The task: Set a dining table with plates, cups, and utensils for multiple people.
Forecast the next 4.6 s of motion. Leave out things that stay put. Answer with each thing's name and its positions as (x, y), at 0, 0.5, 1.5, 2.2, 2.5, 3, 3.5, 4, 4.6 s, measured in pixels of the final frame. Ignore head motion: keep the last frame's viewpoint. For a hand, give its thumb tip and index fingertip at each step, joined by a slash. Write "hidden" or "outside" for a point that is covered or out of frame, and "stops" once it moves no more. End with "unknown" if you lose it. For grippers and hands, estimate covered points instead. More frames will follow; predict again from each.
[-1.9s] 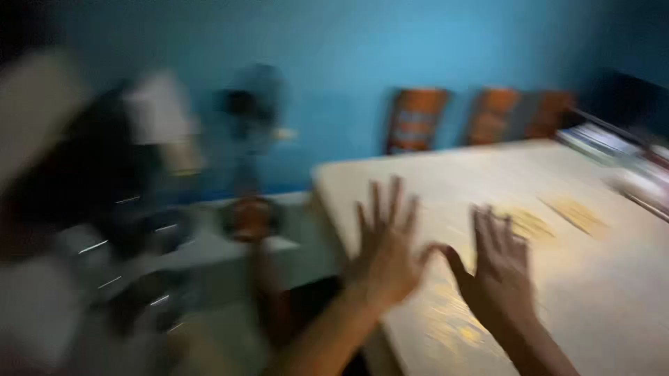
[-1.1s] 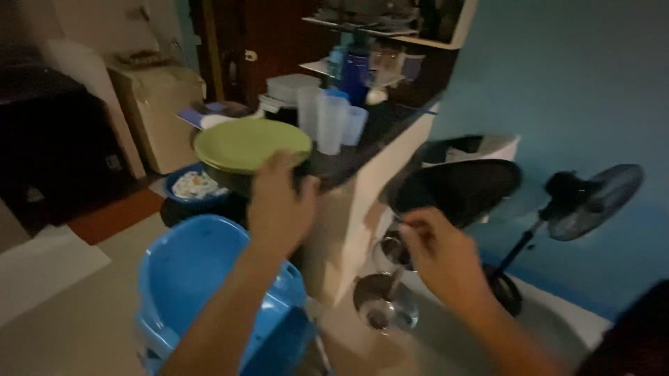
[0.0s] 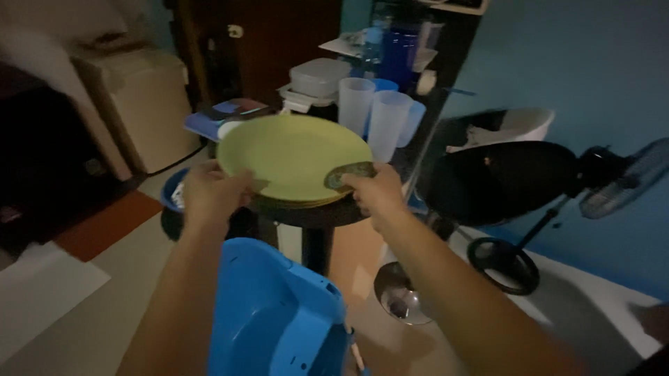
green plate with teal motif: (296, 157) (451, 223) hidden hidden hidden hidden outside hidden hidden
left hand: (249, 176)/(224, 165) (317, 257)/(299, 229) unknown
right hand: (343, 177)/(352, 176) (625, 299)/(609, 271) unknown

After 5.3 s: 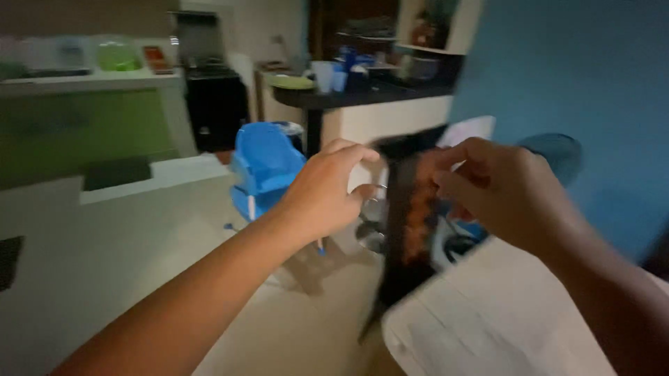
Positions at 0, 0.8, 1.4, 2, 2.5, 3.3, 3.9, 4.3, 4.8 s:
green plate with teal motif: (293, 81) (293, 81) (293, 81) (296, 87) (293, 85) (299, 79) (406, 175) (527, 269) outside
left hand: (371, 192)/(375, 161) (252, 104)/(247, 94) (275, 91)/(270, 86) (279, 90)/(276, 90) (279, 92)/(281, 96) (286, 92)/(285, 79) (390, 161)/(406, 166) (480, 236)/(504, 244) (560, 322)/(577, 334)
right hand: (439, 180)/(441, 171) (278, 91)/(284, 96) (302, 92)/(306, 97) (313, 99)/(317, 104) (306, 89)/(310, 91) (327, 87)/(336, 89) (447, 198)/(472, 213) (640, 367)/outside outside

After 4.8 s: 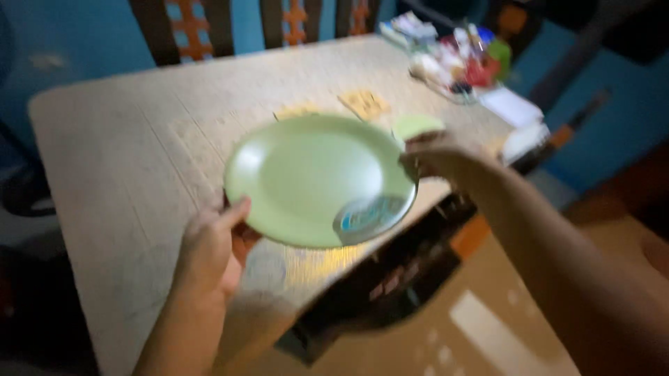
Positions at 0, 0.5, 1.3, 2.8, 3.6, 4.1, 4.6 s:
green plate with teal motif: (418, 128) (418, 128) (418, 128) (418, 128) (432, 138) (441, 131) (439, 127)
green plate with teal motif: (321, 181) (342, 167) (332, 194) (328, 201) stops
left hand: (243, 197)/(253, 186) (295, 194)/(286, 179) (294, 222)/(285, 221) (386, 174)/(370, 157) (410, 153)/(392, 150) (418, 146)/(400, 143) (375, 154)/(363, 150)
right hand: (405, 153)/(402, 148) (396, 155)/(393, 150) (369, 177)/(371, 179) (414, 140)/(414, 135) (448, 133)/(446, 128) (451, 133)/(450, 127) (448, 126)/(451, 124)

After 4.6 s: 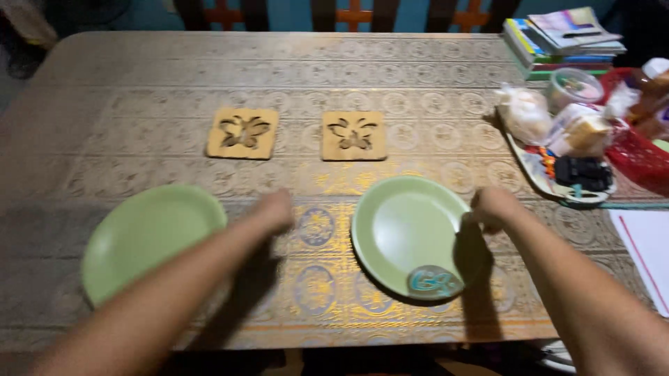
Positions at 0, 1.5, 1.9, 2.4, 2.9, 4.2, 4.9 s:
green plate with teal motif: (153, 245) (184, 249) (197, 243) stops
left hand: (285, 215)/(283, 202) (120, 262)/(125, 264) outside outside outside outside outside
right hand: (467, 227)/(479, 227) (247, 247)/(257, 253) (84, 176)/(119, 175) outside outside outside outside

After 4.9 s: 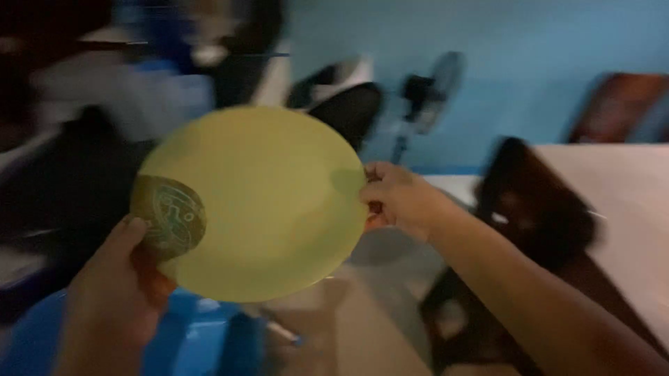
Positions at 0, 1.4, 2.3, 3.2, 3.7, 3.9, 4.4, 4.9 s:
green plate with teal motif: (249, 203) outside outside stops
left hand: (134, 222)/(163, 215) (615, 241)/(599, 237) (603, 247)/(586, 238) (549, 226)/(533, 237) (579, 234)/(553, 230) (559, 249)/(528, 246) (416, 243)/(363, 234) (275, 136)/(219, 123)
right hand: (355, 191)/(355, 185) outside outside outside (655, 214)/(636, 196) outside/(662, 243) (415, 247)/(394, 213) (250, 108)/(233, 77)

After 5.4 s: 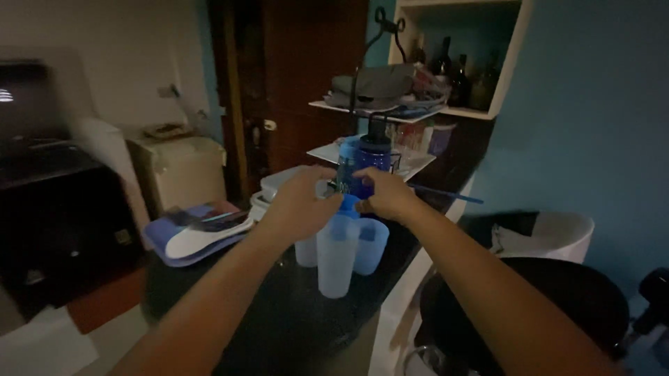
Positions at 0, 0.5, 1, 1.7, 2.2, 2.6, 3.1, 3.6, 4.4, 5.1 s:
bright blue plastic cup: (348, 209) (407, 250) outside hidden hidden hidden hidden hidden hidden hidden
left hand: (339, 196)/(328, 170) (402, 229)/(393, 203) outside unknown
right hand: (356, 209)/(358, 172) (399, 268)/(401, 217) outside unknown

